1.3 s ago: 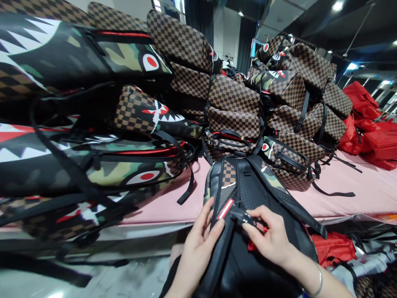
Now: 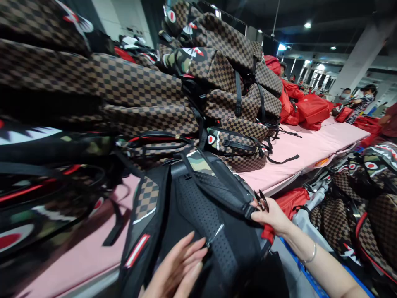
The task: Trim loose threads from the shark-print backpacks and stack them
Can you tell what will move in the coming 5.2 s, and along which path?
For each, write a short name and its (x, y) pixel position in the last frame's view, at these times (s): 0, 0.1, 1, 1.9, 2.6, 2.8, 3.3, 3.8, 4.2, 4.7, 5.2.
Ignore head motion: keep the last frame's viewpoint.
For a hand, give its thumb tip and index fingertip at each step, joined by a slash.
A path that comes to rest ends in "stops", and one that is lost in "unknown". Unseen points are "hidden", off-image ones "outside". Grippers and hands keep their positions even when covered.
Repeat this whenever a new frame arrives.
checkered camo shark-print backpack: (195, 228) (181, 240) (173, 256) (172, 261) (176, 258) (179, 257) (174, 255) (180, 252) (177, 257) stops
black thread snips with red ribbon: (262, 203) (246, 220) (234, 242) (211, 248) (212, 246) (212, 249) (236, 247) (206, 287) (214, 235) (210, 245) (208, 244)
right hand: (252, 218)/(252, 209) (231, 240)/(233, 227) (220, 264)/(217, 252) (222, 235)/(224, 237) (220, 238)/(221, 237) (215, 241)/(220, 242) (223, 272)/(222, 244) (217, 267)/(217, 274) (219, 236)/(217, 229) (213, 247)/(214, 239) (215, 243)/(219, 238)

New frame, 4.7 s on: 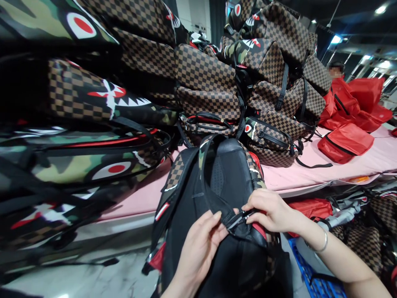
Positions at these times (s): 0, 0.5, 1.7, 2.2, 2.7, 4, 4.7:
checkered camo shark-print backpack: (216, 217) (216, 217) (216, 207) (214, 213) (212, 221) (217, 217) (218, 213)
black thread snips with red ribbon: (242, 218) (241, 216) hidden hidden (255, 213) (234, 235) (247, 210)
right hand: (246, 221)/(245, 214) (248, 217)/(249, 215) (258, 272)/(260, 276) unknown

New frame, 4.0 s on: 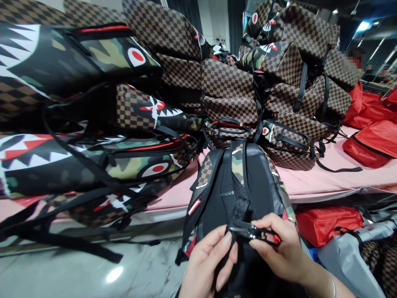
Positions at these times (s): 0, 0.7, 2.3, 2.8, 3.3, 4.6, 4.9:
checkered camo shark-print backpack: (239, 215) (239, 211) (249, 211) (247, 210) (242, 205) (243, 202) (240, 202)
black thread snips with red ribbon: (256, 234) (267, 211) (323, 200) (281, 240) (283, 235) (291, 220) (291, 218)
left hand: (235, 234)/(236, 240) (245, 241)/(243, 230) unknown
right hand: (254, 242)/(250, 233) (253, 214)/(257, 218) (328, 209)/(318, 211) (275, 240)/(267, 232) (286, 225)/(274, 221) (280, 217)/(286, 225) (279, 216)/(285, 224)

